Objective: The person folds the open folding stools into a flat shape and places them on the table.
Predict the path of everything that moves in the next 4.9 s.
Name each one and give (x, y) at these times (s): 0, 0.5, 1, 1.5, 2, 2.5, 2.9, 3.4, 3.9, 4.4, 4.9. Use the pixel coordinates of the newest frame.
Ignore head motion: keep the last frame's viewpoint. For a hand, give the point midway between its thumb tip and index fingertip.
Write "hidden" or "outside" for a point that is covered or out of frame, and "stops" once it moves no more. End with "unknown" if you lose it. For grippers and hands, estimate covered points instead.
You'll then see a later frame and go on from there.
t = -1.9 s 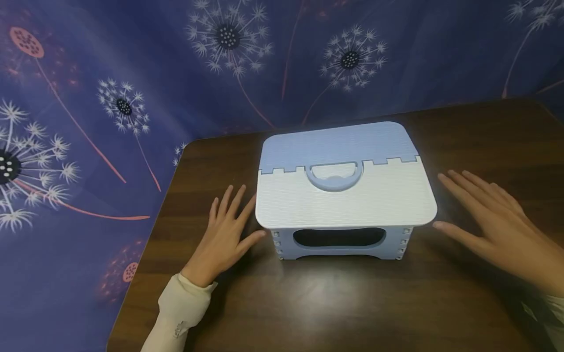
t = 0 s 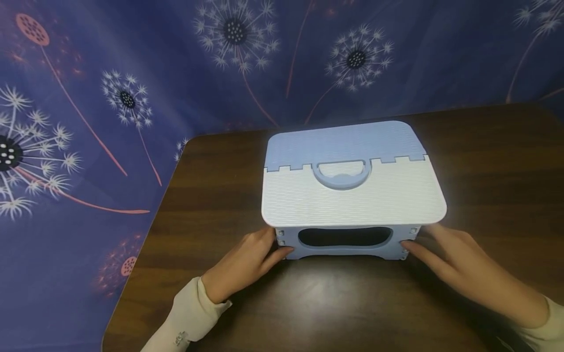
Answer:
left hand: (297, 236) (298, 242) (298, 244) stops
right hand: (411, 232) (410, 235) (411, 235) (410, 237) (409, 238) (410, 238) (410, 240) (410, 241) (409, 241) (410, 243) (411, 245)

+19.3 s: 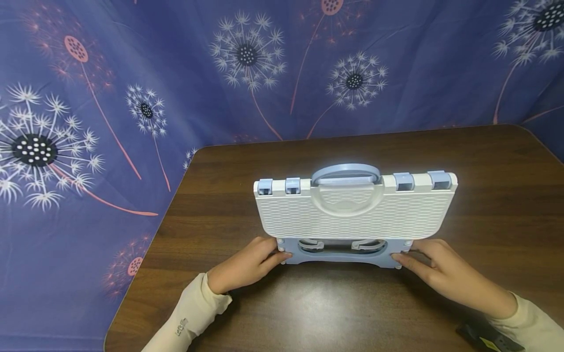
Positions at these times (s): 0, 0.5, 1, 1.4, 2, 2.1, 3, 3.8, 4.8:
left hand: (293, 260) (297, 258) (298, 249) (294, 238) (295, 240) (295, 240) (296, 240) (296, 246) (290, 254)
right hand: (410, 266) (406, 263) (401, 251) (412, 234) (405, 237) (405, 237) (406, 235) (406, 237) (410, 245)

